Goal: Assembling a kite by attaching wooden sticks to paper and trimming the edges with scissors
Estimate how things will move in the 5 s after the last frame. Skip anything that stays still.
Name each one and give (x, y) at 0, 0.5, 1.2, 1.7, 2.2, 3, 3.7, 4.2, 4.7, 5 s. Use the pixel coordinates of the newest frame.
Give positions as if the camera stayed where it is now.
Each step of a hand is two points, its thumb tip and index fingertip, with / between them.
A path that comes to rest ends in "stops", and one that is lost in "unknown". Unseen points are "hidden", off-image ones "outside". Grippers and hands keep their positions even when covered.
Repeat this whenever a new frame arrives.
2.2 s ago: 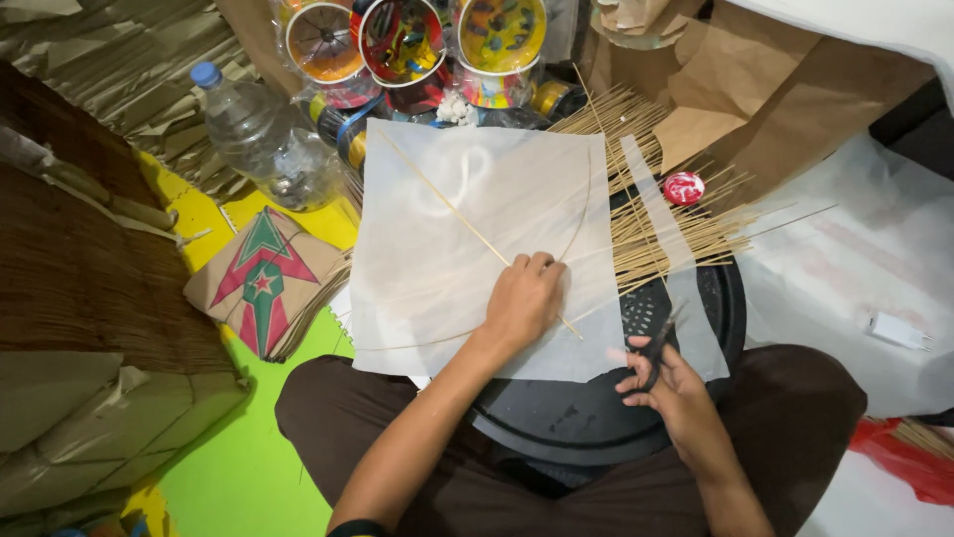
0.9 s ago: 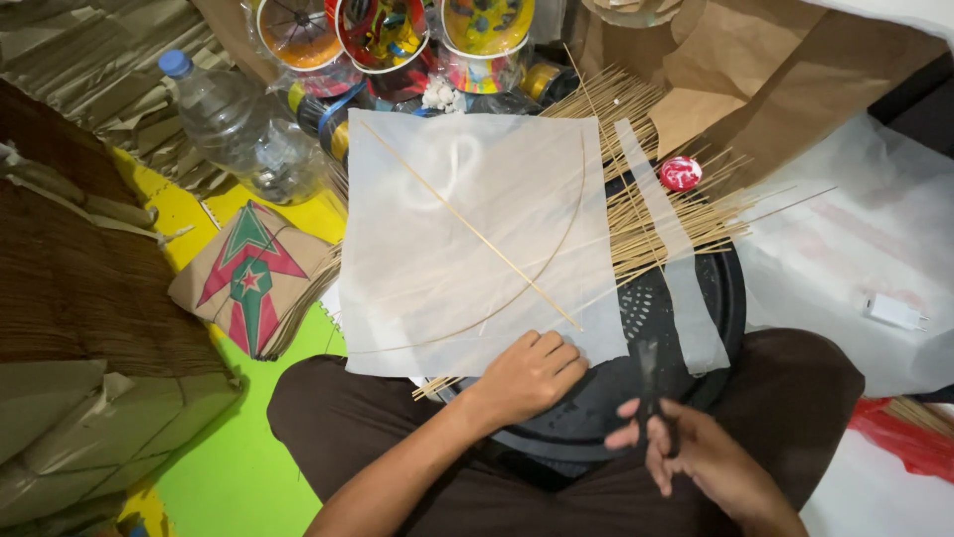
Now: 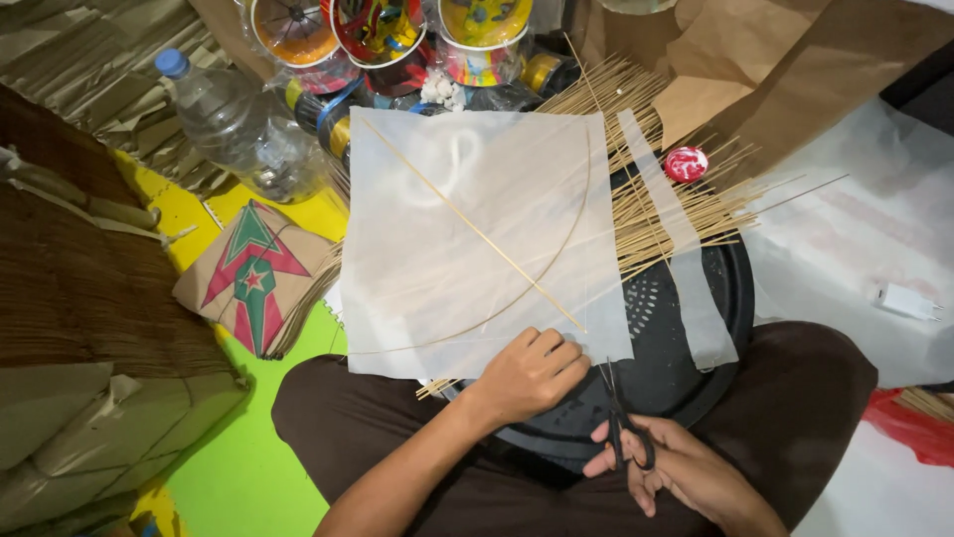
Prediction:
black scissors: (620, 416) (617, 401) (615, 403) (615, 402) (615, 402) (613, 399) (616, 396) (617, 391) stops
left hand: (580, 367)/(583, 359) (581, 378)/(585, 368) (590, 372)/(594, 363) (590, 372)/(596, 362) (591, 372)/(597, 362) (592, 377)/(599, 367) (599, 379)/(602, 372) (604, 378)/(604, 373) (606, 381)/(606, 376) (608, 383)/(605, 381)
right hand: (626, 432)/(596, 440) (619, 418)/(598, 431) (616, 419)/(597, 434) (612, 419)/(596, 435) (610, 419)/(599, 439) (608, 418)/(597, 431) (611, 412)/(597, 424) (612, 407)/(598, 420) stops

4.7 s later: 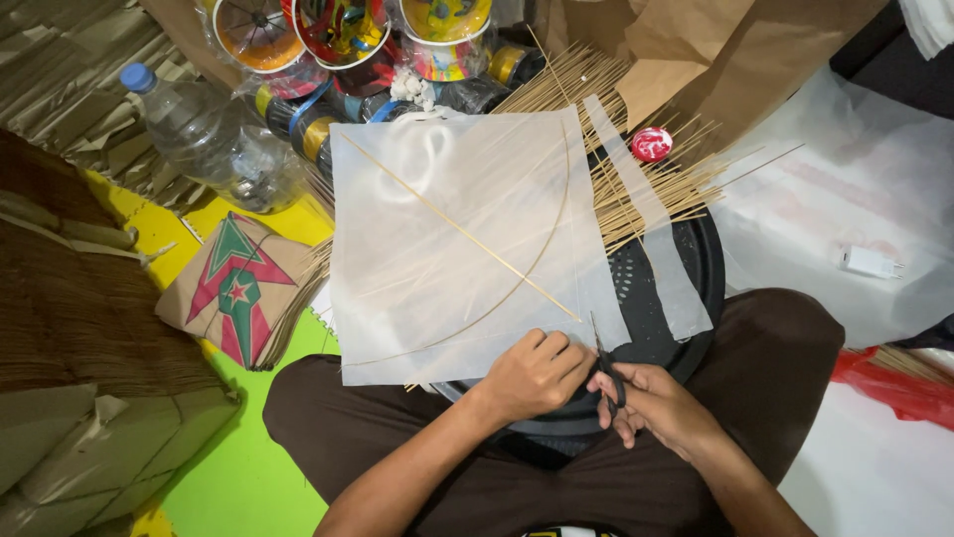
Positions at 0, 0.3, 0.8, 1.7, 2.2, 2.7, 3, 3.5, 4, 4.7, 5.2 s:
black scissors: (605, 362) (606, 361) (608, 360) (620, 361) (624, 353) (630, 349) (635, 347) (637, 340) (635, 347) (634, 343) (638, 340)
white paper kite with stick frame: (467, 245) (467, 246) (470, 248) (475, 245) (476, 241) (477, 240) (478, 241) (480, 241) (477, 239) (485, 227) (481, 228)
left hand: (590, 355)/(590, 351) (592, 357)/(589, 356) (592, 366)/(592, 361) (621, 320)/(634, 317) (627, 320)/(636, 315) (630, 316)/(638, 312) (634, 316)/(646, 311) (641, 314)/(651, 309) (619, 272)/(633, 253) (627, 276)/(633, 267) (626, 271)/(631, 264)
right hand: (601, 378)/(589, 392) (602, 376)/(590, 391) (602, 375)/(596, 396) (612, 381)/(602, 394) (615, 374)/(609, 392) (621, 368)/(613, 381) (626, 367)/(619, 381) (628, 359)/(633, 375) (635, 373)/(625, 364) (636, 370)/(626, 356) (647, 366)/(640, 337)

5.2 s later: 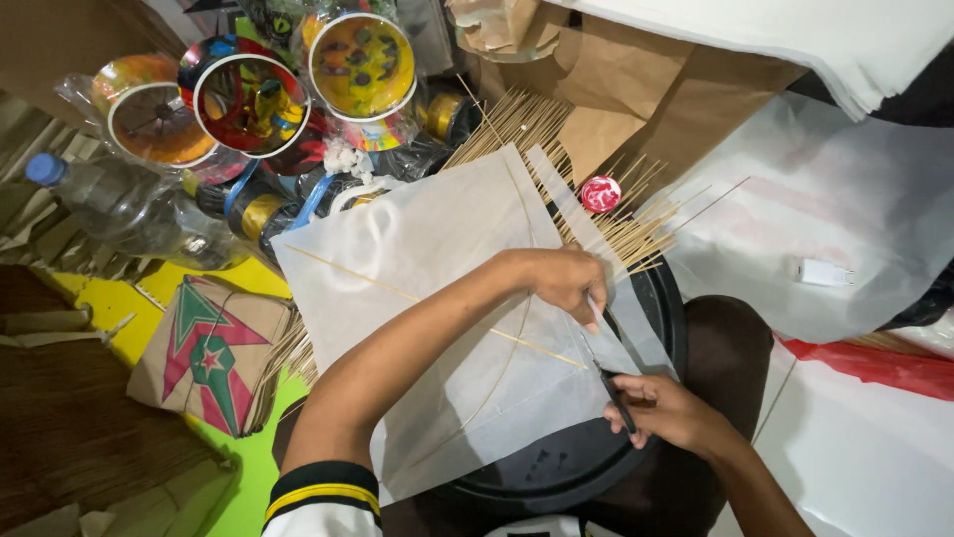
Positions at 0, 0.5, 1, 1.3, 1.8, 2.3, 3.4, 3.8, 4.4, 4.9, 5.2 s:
black scissors: (610, 386) (611, 385) (613, 382) (612, 377) (614, 372) (614, 366) (613, 355) (613, 355) (612, 353) (616, 365) (614, 368)
white paper kite with stick frame: (438, 303) (438, 304) (438, 305) (438, 304) (440, 306) (441, 305) (441, 307) (442, 306) (446, 314) (453, 317) (453, 318)
left hand: (587, 329)/(591, 319) (587, 329)/(590, 319) (588, 326)/(593, 317) (589, 325)/(595, 317) (592, 328)/(601, 320) (594, 328)/(603, 319) (596, 325)/(603, 318) (598, 327)/(604, 319) (594, 284)/(612, 257) (508, 175)/(496, 145) (511, 166)/(500, 171)
right hand: (622, 417)/(612, 380) (619, 415)/(609, 383) (622, 415)/(605, 388) (624, 409)/(616, 374) (624, 401)/(615, 368) (620, 394)/(614, 381) (610, 380)/(621, 386) (608, 378)/(621, 383) (608, 375)/(619, 382) (610, 385)/(612, 381) (611, 390)/(607, 382)

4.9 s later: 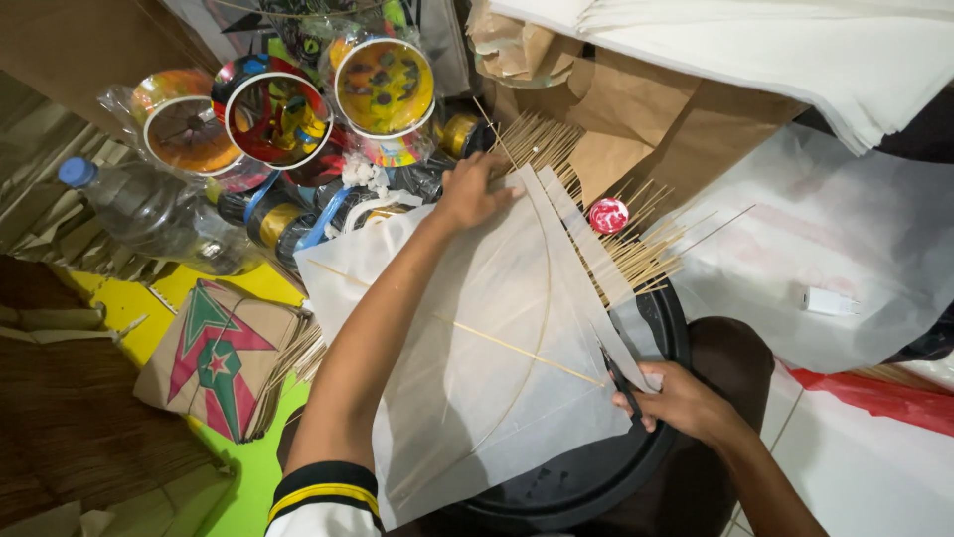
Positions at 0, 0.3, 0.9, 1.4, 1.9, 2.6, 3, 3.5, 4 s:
black scissors: (620, 382) (618, 385) (621, 383) (622, 381) (621, 379) (624, 380) (628, 383) (702, 419) (642, 390)
left hand: (517, 193)/(507, 164) (521, 185)/(510, 190) (522, 177)/(519, 181) (520, 177)/(521, 178) (523, 166)/(523, 165) stops
right hand: (613, 402)/(615, 398) (614, 407)/(610, 399) (617, 410)/(616, 408) (619, 409)/(619, 406) (619, 410)/(627, 413) (621, 407)/(631, 411) (629, 416)/(633, 413) (718, 448)/(693, 412) (644, 422)/(628, 413)

